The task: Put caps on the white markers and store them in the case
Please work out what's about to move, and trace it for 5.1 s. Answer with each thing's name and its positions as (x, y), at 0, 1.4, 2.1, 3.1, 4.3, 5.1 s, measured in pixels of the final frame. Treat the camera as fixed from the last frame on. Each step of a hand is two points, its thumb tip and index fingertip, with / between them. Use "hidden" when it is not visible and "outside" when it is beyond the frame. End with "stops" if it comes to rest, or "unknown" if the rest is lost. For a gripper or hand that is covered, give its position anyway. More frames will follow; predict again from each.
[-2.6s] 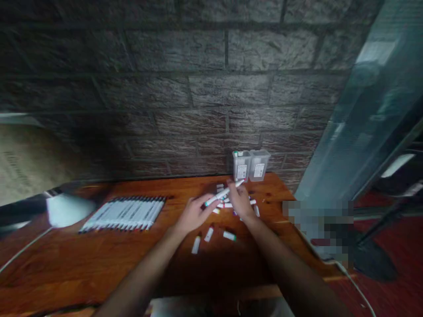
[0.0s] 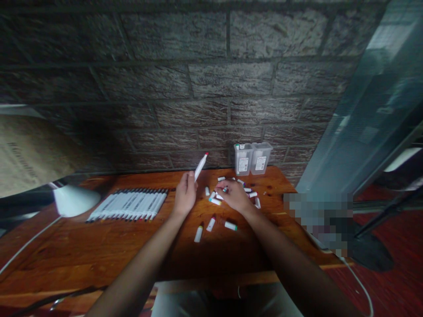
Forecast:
white marker with teal end: (198, 170) (204, 179) (212, 184) (216, 191) stops
white marker cap with yellow end: hidden (212, 197) (227, 172) (225, 179) hidden (228, 183)
left hand: (192, 175)/(199, 178) (206, 181)/(208, 183) (214, 187)/(215, 187) (220, 195)/(222, 194) (218, 193)/(220, 191) (218, 194)/(220, 191)
right hand: (217, 188)/(216, 191) (214, 199)/(212, 200) (232, 168)/(231, 170) (229, 174)/(227, 176) (230, 169)/(227, 178) (228, 171)/(226, 183)

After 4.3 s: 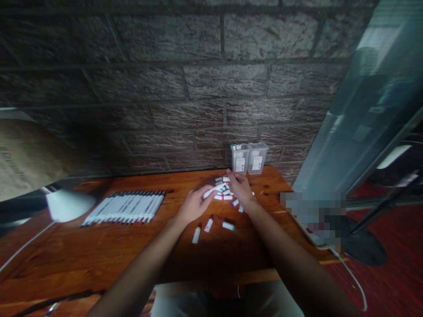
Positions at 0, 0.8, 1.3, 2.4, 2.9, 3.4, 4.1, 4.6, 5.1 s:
white marker with teal end: (213, 190) (213, 190) (212, 193) (220, 198) (220, 197) (220, 204) (224, 201) (214, 192) (211, 192)
white marker cap with yellow end: hidden (225, 183) hidden (231, 196) (235, 194) (234, 202) (238, 198) (226, 187) (223, 187)
left hand: (215, 193)/(217, 191) (215, 194)/(218, 191) (213, 197)/(218, 188) (219, 203)/(222, 199) (219, 204)/(222, 197) (220, 209)/(223, 202) (223, 206)/(225, 200) (213, 197)/(213, 192) (212, 194)/(215, 195)
right hand: (226, 170)/(224, 179) (225, 172)/(223, 184) (221, 178)/(217, 184) (231, 168)/(222, 181) (237, 163)/(223, 175) (238, 164)/(221, 178) (242, 162)/(231, 181) (224, 176)/(230, 193) (222, 181)/(228, 190)

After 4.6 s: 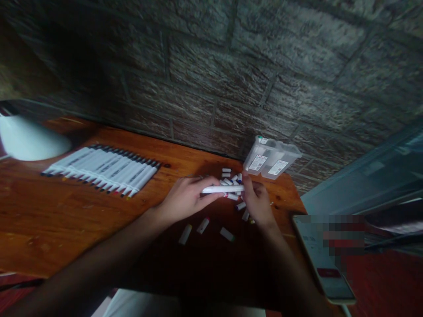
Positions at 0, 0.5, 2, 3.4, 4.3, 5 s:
white marker with teal end: (222, 189) (220, 190) (232, 213) (215, 190) (225, 180) (227, 176)
white marker cap with yellow end: (239, 188) (237, 188) (251, 214) (229, 189) (246, 183) (244, 183)
left hand: (220, 196)/(221, 189) (221, 193)/(223, 194) (231, 219)/(234, 217) (213, 192)/(209, 196) (219, 184)/(217, 174) (216, 179)/(211, 170)
right hand: (243, 174)/(241, 197) (239, 181)/(242, 194) (262, 169)/(255, 198) (235, 184)/(230, 181) (253, 172)/(242, 178) (251, 173)/(244, 186)

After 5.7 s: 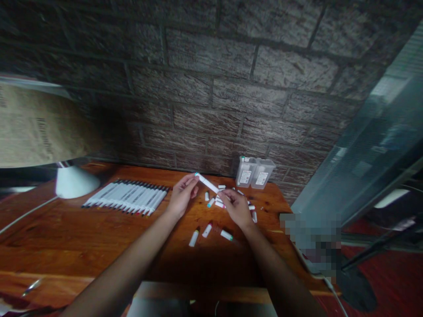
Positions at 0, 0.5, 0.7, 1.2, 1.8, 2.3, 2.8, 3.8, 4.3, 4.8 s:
white marker with teal end: (210, 185) (218, 187) (219, 186) (218, 187) (213, 190) (213, 190) (212, 191) (210, 194) (210, 196) (210, 198)
left hand: (201, 178)/(200, 176) (204, 181)/(202, 184) (205, 181)/(203, 184) (204, 181)/(202, 184) (201, 179)/(200, 183) (202, 179)/(200, 183) (202, 179)/(200, 185) (207, 183)/(205, 188) (208, 185)/(205, 191) (211, 187)/(207, 194)
right hand: (220, 194)/(218, 196) (232, 186)/(228, 194) (232, 185)/(229, 189) (232, 186)/(227, 191) (221, 192)/(221, 203) (222, 192)/(223, 204) (220, 193)/(222, 205) (216, 199)/(213, 209) (215, 199)/(212, 210) (213, 202)/(211, 212)

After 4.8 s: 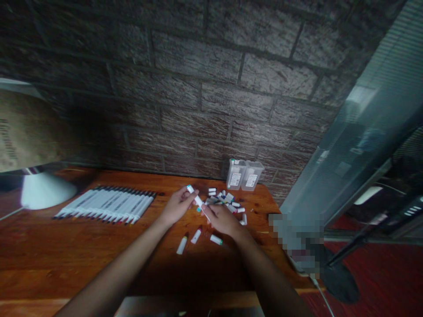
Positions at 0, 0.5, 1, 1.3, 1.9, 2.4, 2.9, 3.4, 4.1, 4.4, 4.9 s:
white marker with teal end: (200, 203) (200, 197) (204, 195) (207, 190) (203, 195) (204, 196) (204, 195) (203, 198) (208, 204) stops
right hand: (203, 207)/(201, 217) (208, 199)/(208, 211) (213, 195)/(213, 210) (215, 193)/(217, 208) (212, 196)/(211, 207) (211, 196)/(212, 208) (212, 196)/(212, 208) (210, 199)/(211, 211) (203, 209)/(209, 218) stops

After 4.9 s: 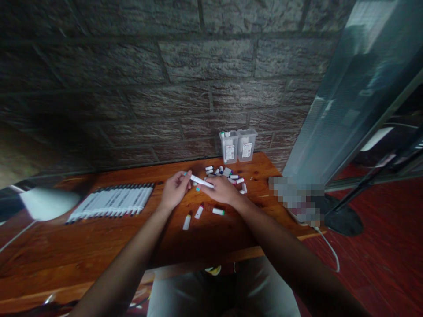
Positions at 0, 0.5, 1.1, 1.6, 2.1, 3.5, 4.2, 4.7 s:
white marker with teal end: (202, 181) (202, 182) (208, 195) (208, 192) (200, 183) (203, 188) (209, 195) (206, 205)
white marker cap with yellow end: hidden hidden (224, 210) (224, 209) hidden hidden (224, 208) (214, 223)
left hand: (192, 174)/(190, 183) (192, 174)/(191, 184) (203, 185)/(198, 194) (202, 184)/(198, 192) (193, 174)/(192, 184) (201, 183)/(197, 192) (202, 186)/(197, 194) (203, 191)/(201, 194)
right hand: (199, 186)/(207, 192) (199, 187)/(207, 193) (199, 194)/(206, 197) (199, 193)/(206, 196) (197, 187)/(208, 193) (201, 191)/(209, 198) (200, 194)/(208, 199) (200, 195)/(203, 197)

